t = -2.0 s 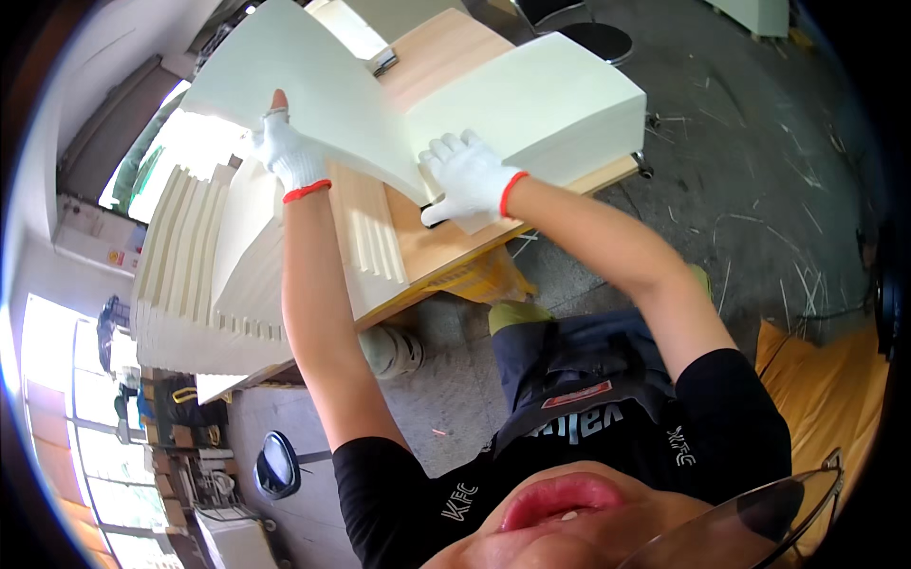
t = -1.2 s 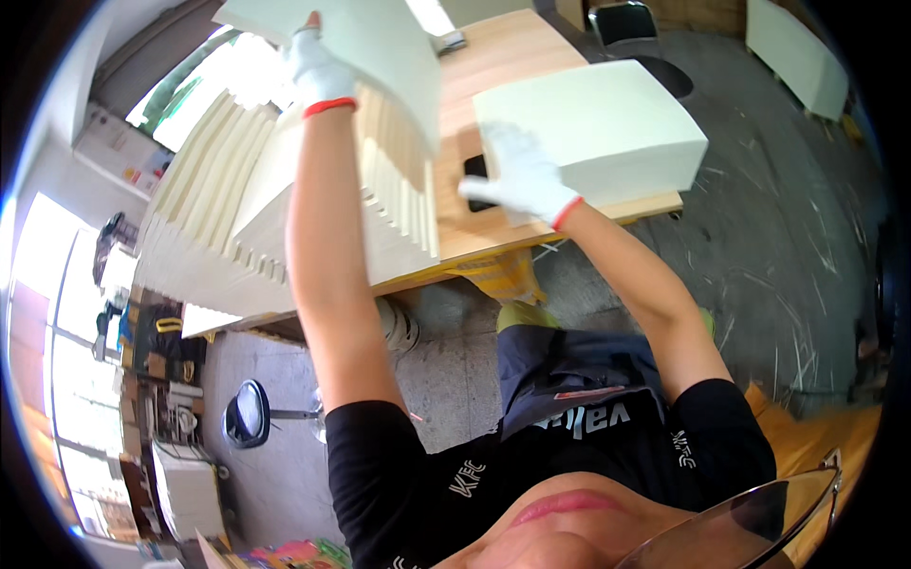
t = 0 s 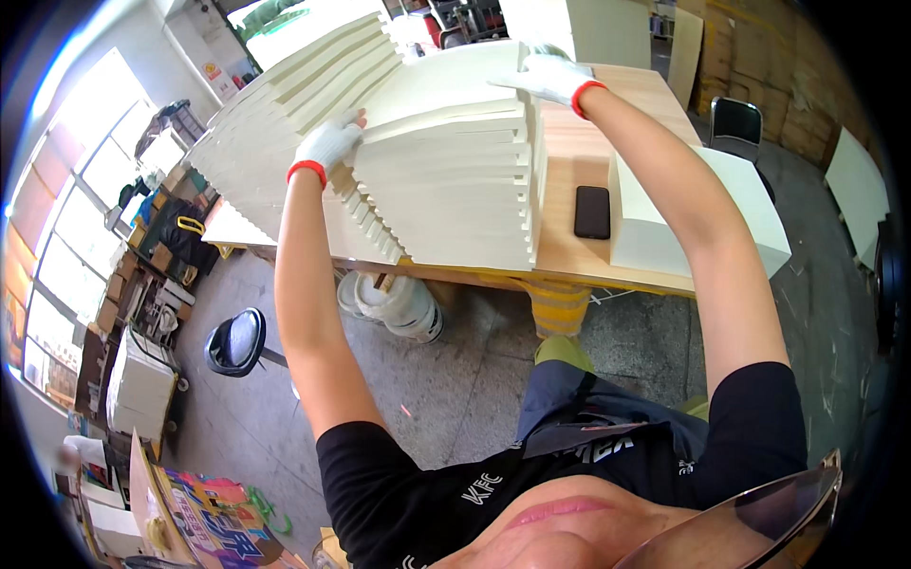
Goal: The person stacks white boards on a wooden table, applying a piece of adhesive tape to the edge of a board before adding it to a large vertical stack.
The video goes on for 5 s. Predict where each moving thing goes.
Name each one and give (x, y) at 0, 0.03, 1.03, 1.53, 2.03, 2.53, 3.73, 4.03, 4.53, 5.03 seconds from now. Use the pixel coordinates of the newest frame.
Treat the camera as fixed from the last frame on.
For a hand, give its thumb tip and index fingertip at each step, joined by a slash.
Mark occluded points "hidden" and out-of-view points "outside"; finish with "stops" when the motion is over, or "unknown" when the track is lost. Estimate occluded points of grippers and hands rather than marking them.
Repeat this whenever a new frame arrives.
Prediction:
batch of white sheets: (447, 83) (443, 81) (433, 93) (429, 94) (441, 92) (518, 70) stops
left hand: (349, 111)/(346, 100) (354, 118)/(350, 105) (349, 154)/(349, 134) (349, 154)/(345, 135) (347, 154)/(335, 155) (527, 131)/(551, 97) (534, 81)/(514, 57) (719, 190)/(729, 182) (751, 219)/(757, 220) (752, 227)/(758, 212)
right hand: (486, 69)/(512, 54) (487, 74)/(515, 61) (494, 122)/(492, 101) (495, 121)/(490, 102) (500, 131)/(495, 110) (652, 204)/(659, 180) (770, 242)/(779, 247) (765, 213)/(774, 216) (783, 222)/(774, 229) (778, 225)/(772, 224)

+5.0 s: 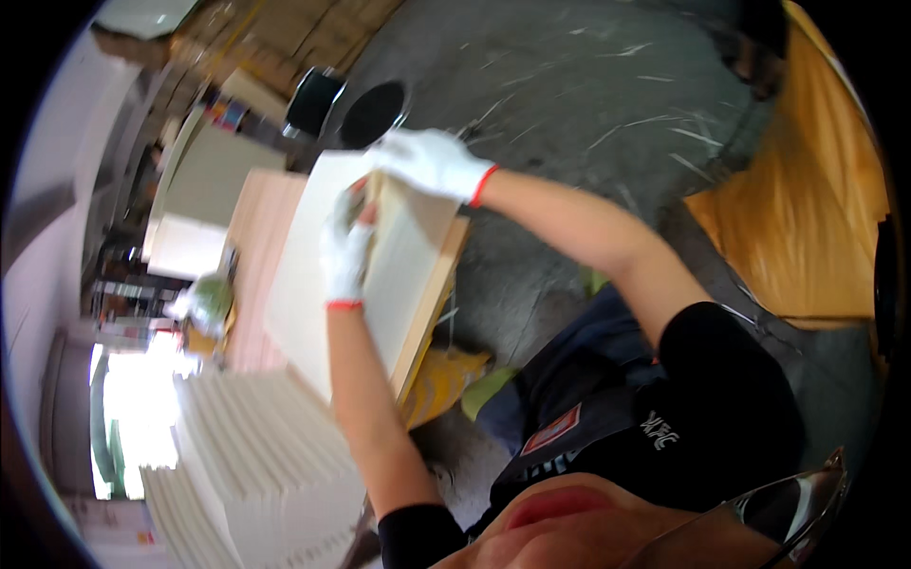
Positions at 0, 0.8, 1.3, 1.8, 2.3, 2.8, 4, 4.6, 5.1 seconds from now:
left hand: (374, 205)/(364, 180) (347, 211)/(355, 187) (352, 203)/(364, 195) (352, 204)/(364, 194) (354, 203)/(366, 195) (349, 205)/(360, 193) (358, 196)/(368, 177) (378, 196)/(373, 181) (379, 196)/(371, 179)
right hand: (378, 164)/(383, 158) (543, 349)/(546, 341) (553, 344)/(556, 338) (555, 347)/(559, 341) (554, 347)/(558, 341) (553, 344)/(558, 341) (391, 165)/(415, 145) (379, 146)/(392, 149) (378, 148)/(393, 150)

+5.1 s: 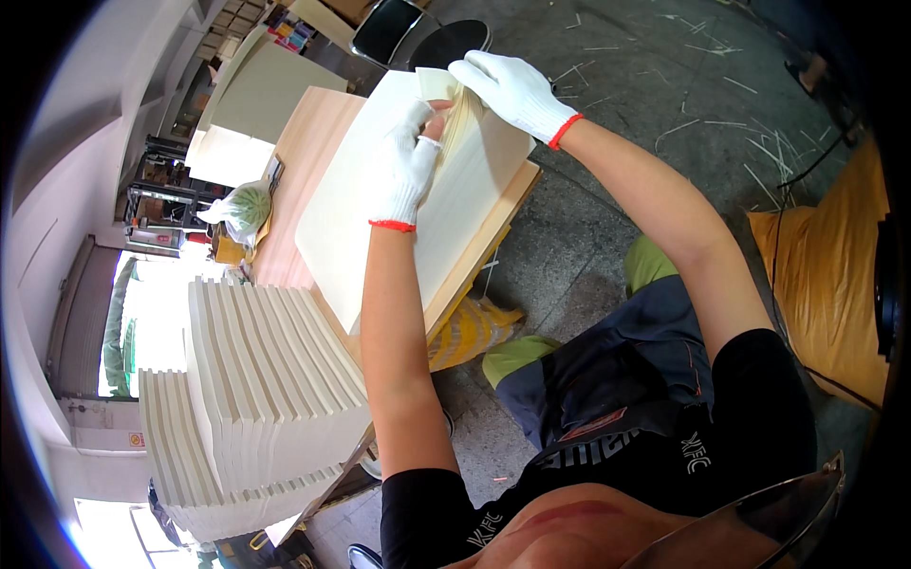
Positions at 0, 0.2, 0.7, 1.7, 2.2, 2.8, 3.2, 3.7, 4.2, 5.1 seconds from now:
left hand: (446, 120)/(441, 102) (450, 130)/(444, 112) (444, 126)/(443, 112) (451, 128)/(444, 110) (443, 119)/(438, 98) (448, 121)/(443, 104) (461, 132)/(444, 110) (449, 123)/(446, 108) stops

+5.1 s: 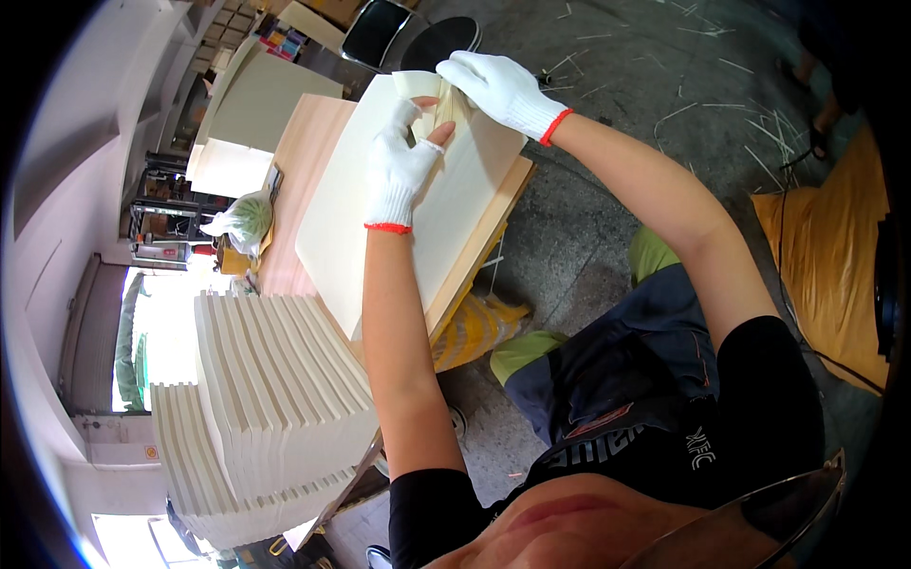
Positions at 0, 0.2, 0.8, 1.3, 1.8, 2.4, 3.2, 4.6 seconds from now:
left hand: (442, 121)/(433, 104) (440, 120)/(431, 99) (442, 121)/(431, 99) (428, 123)/(432, 98) (435, 115)/(433, 101) (440, 118)/(431, 98) (442, 120)/(438, 107) (422, 122)/(429, 95)
right hand: (447, 67)/(454, 77) (447, 67)/(460, 78) (445, 69)/(464, 81) (445, 70)/(463, 80) (445, 71)/(465, 82) (444, 72)/(465, 84) (447, 71)/(467, 81) (453, 90)/(469, 78)

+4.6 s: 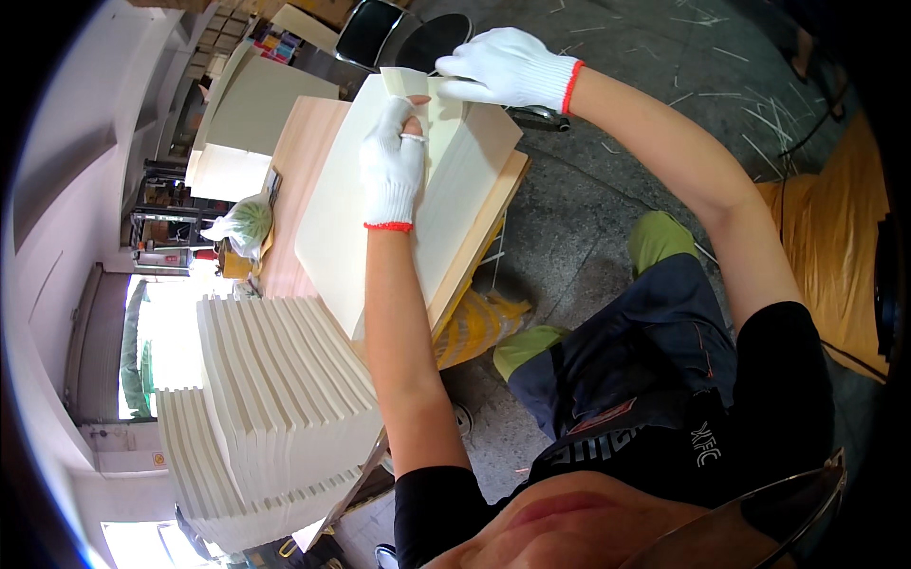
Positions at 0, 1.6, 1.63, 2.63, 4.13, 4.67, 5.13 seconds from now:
batch of white sheets: (360, 189) (364, 188) (365, 187) (367, 185) (221, 322) (227, 324) (225, 304)
left hand: (415, 121)/(421, 94) (438, 118)/(428, 100) (438, 119)/(429, 101) (447, 133)/(439, 102) (196, 344)/(193, 330) (188, 340)/(185, 324) (158, 318)/(159, 305)
right hand: (445, 89)/(461, 76) (439, 73)/(455, 80) (440, 73)/(455, 80) (444, 71)/(460, 75) (379, 339)/(345, 290) (379, 333)/(346, 291) (382, 333)/(348, 290)

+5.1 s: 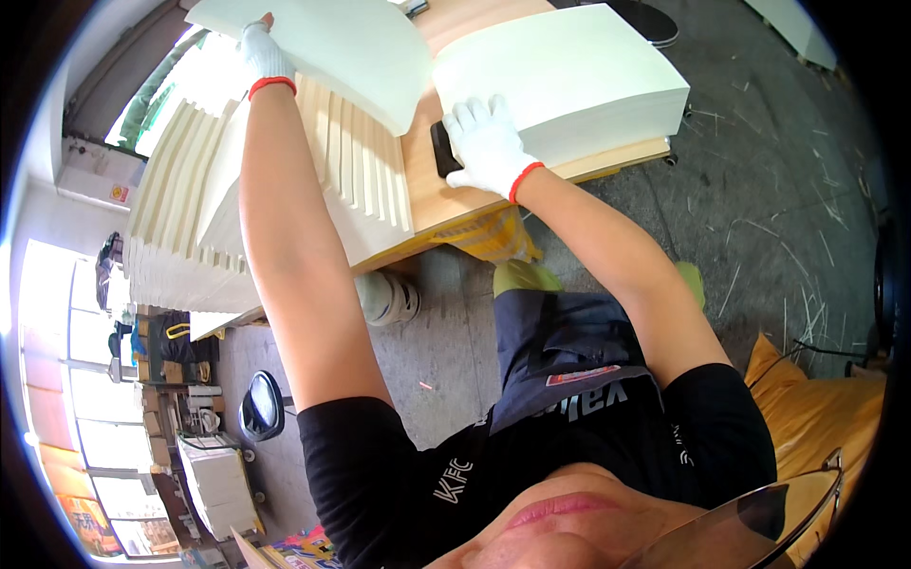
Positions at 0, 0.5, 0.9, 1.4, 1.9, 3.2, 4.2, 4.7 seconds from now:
batch of white sheets: (335, 50) (298, 27) (296, 12) (365, 10) (215, 116) (231, 151) (237, 121) (237, 121)
left hand: (263, 19)/(270, 11) (215, 2)/outside (178, 7)/outside unknown
right hand: (454, 172)/(456, 117) (455, 172)/(460, 118) (399, 109)/(423, 24) outside (238, 80)/(259, 55) (264, 147)/(257, 131) (284, 168)/(258, 143) (661, 71)/(686, 72)

